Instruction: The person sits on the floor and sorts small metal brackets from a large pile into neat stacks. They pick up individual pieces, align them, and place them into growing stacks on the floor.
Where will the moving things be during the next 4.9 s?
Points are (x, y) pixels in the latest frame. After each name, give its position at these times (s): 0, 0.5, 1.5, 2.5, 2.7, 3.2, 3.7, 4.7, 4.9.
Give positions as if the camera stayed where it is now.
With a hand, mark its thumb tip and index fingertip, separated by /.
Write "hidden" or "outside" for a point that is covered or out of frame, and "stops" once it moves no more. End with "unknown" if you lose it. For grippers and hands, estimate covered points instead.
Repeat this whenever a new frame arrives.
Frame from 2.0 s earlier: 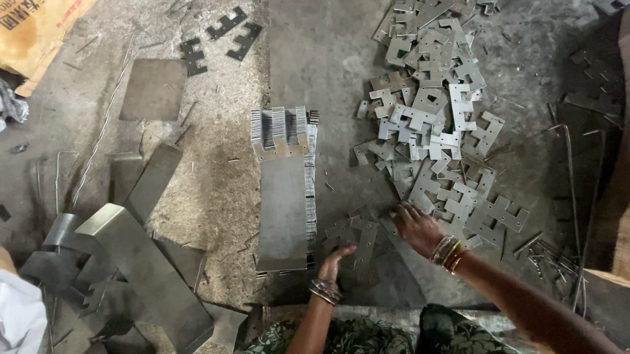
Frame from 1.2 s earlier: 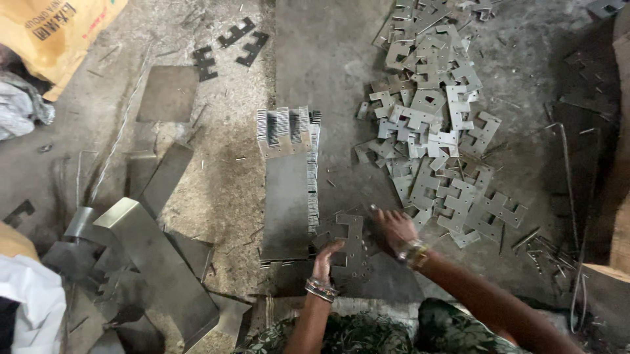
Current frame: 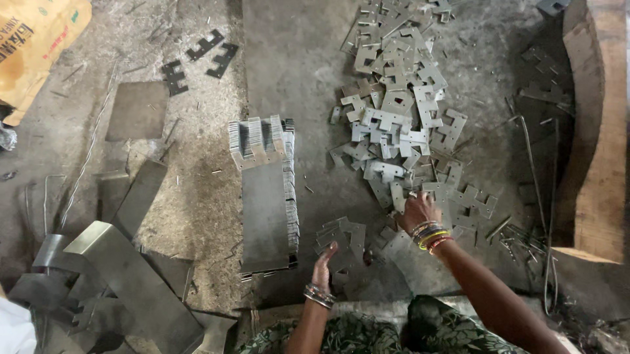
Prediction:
first bunch of E-shaped metal brackets: (343, 246) (355, 250) (349, 252) (341, 255) (342, 257) (342, 255) (342, 255) (399, 248) (402, 261)
left hand: (330, 245)/(341, 238) (343, 244)/(354, 238) (336, 237)/(343, 228) (327, 250)/(350, 249) (326, 250)/(348, 249) (318, 245)/(335, 242) (320, 245)/(339, 239) (383, 265)/(387, 241) (388, 281)/(386, 251)
right hand: (401, 206)/(410, 196) (398, 242)/(398, 220) (425, 214)/(434, 192) (393, 194)/(397, 173) (392, 193)/(390, 182) (386, 203)/(400, 191) (404, 201)/(403, 191) (392, 264)/(409, 220) (395, 268)/(401, 235)

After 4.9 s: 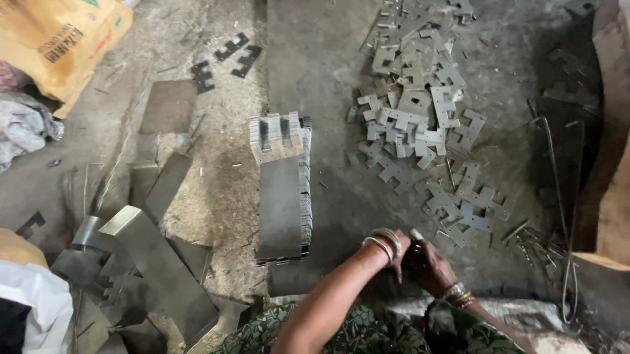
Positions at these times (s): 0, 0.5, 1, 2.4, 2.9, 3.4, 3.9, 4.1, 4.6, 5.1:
first bunch of E-shaped metal brackets: (413, 260) (390, 252) (395, 249) (304, 182) (275, 167) (277, 179) (276, 160) (278, 149) (281, 153) (278, 155)
left hand: (399, 279)/(398, 250) (360, 232)/(365, 225) (360, 229)/(374, 215) (320, 264)/(304, 250) (321, 263)/(303, 251) (321, 259)/(303, 247) (321, 261)/(304, 251) (323, 258)/(305, 248) (288, 196)/(248, 154) (284, 178)/(257, 139)
right hand: (407, 266)/(414, 233) (404, 268)/(415, 232) (407, 269)/(421, 233) (334, 206)/(332, 177) (294, 189)/(283, 156) (299, 192)/(287, 162) (296, 180)/(284, 149) (296, 178)/(280, 145) (301, 170)/(320, 127) (296, 179)/(316, 137)

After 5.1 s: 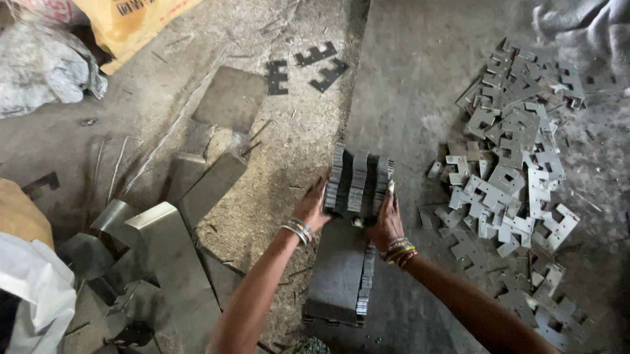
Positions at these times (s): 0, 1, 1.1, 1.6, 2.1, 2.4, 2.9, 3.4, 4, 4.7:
second bunch of E-shaped metal brackets: hidden hidden hidden hidden (434, 266) (454, 309) (439, 303) (429, 299) (425, 315) (415, 311)
E-shaped metal bracket: hidden hidden hidden (568, 307) (568, 307) (568, 307) (553, 302) (560, 335) hidden hidden
left hand: (339, 214)/(327, 167) (344, 245)/(354, 200) (360, 266)/(375, 227) (433, 271)/(441, 254) (433, 298)/(451, 273) (466, 318)/(458, 300) (438, 307)/(437, 294) (431, 301)/(433, 286) (431, 317)/(419, 292) (409, 292)/(416, 293)
right hand: (351, 219)/(387, 181) (540, 297)/(555, 281) (553, 313)/(566, 300) (493, 298)/(511, 280) (483, 300)/(496, 279) (496, 312)/(494, 293) (553, 319)/(555, 292) (547, 325)/(539, 310) (501, 308)/(506, 295) (492, 308)/(494, 293)

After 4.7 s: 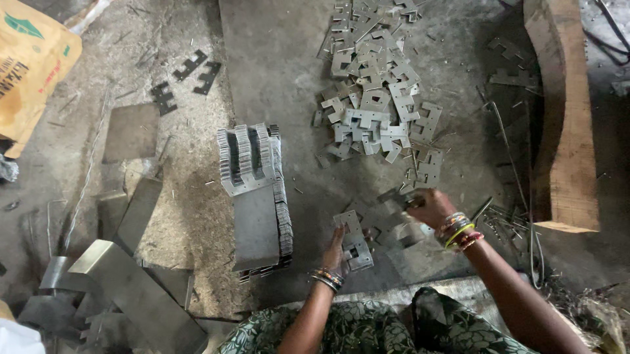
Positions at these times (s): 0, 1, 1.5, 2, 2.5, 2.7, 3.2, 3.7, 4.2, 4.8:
second bunch of E-shaped metal brackets: (353, 240) (330, 224) (326, 229) (335, 227) (350, 237) (350, 239) (359, 240) (351, 243) (345, 243) (355, 246)
E-shaped metal bracket: (429, 169) (429, 169) (429, 169) (429, 169) (426, 161) (431, 165) (404, 208) hidden hidden hidden
left hand: (339, 226)/(353, 226) (318, 225)/(329, 222) (296, 220)/(315, 220) (327, 221)/(339, 220) (349, 232)/(356, 229) (351, 235)/(357, 233) (348, 226)/(366, 232) (349, 233)/(360, 235) (343, 236)/(351, 236) (355, 233)/(366, 235)
right hand: (408, 209)/(408, 197) (380, 212)/(378, 191) (358, 229)/(351, 211) (406, 234)/(395, 219) (428, 178)/(454, 159) (423, 182)/(454, 160) (413, 214)/(405, 201) (449, 182)/(486, 163) (425, 196)/(436, 176) (424, 198)/(419, 197)

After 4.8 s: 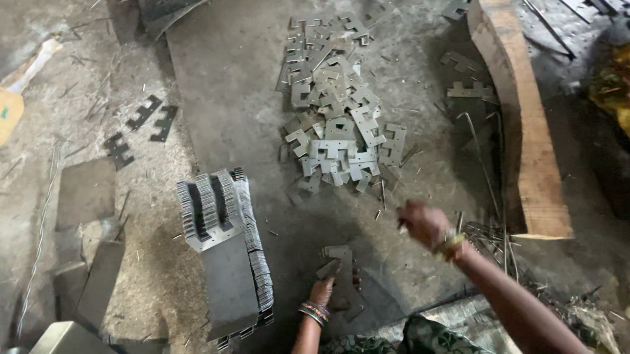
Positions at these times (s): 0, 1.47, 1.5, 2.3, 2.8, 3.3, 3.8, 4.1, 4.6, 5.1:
second bunch of E-shaped metal brackets: (341, 279) (351, 285) (350, 284) (349, 291) (338, 279) (344, 280) (339, 282) (343, 280) (341, 289) (332, 278)
left hand: (338, 267)/(350, 265) (354, 278)/(355, 272) (354, 277)/(355, 272) (347, 279)/(354, 273) (319, 266)/(327, 258) (324, 263)/(335, 256) (315, 264)/(335, 260) (325, 266)/(334, 259) (327, 267)/(342, 262) (300, 259)/(326, 254)
right hand: (403, 219)/(398, 218) (316, 165)/(314, 133) (316, 164)/(313, 134) (360, 226)/(356, 196) (386, 250)/(373, 224) (383, 265)/(369, 249) (382, 246)/(371, 236) (383, 233)/(395, 211) (386, 241)/(381, 232) (364, 244)/(359, 223)

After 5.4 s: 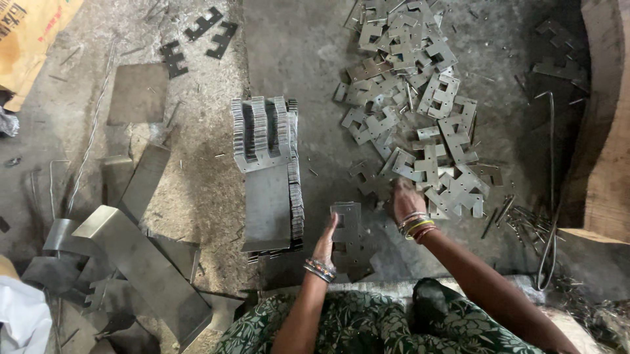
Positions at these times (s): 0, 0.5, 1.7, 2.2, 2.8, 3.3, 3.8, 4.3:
second bunch of E-shaped metal brackets: (349, 238) (349, 235) (371, 234) (376, 236) (374, 237) (376, 241) (378, 241) (382, 233)
E-shaped metal bracket: (456, 139) (456, 139) (456, 139) (456, 139) (456, 139) (454, 143) (402, 224) (402, 249)
left hand: (334, 218)/(338, 208) (332, 215)/(335, 213) (373, 223)/(386, 224) (376, 224)/(380, 218) (377, 227)/(378, 220) (378, 229)/(384, 223) (379, 231)/(392, 238) (390, 230)/(389, 226)
right hand: (401, 187)/(403, 178) (388, 218)/(385, 212) (378, 258)/(382, 242) (411, 234)/(420, 221) (457, 191)/(465, 177) (442, 190)/(453, 180) (414, 245)/(411, 227) (399, 252)/(404, 248)

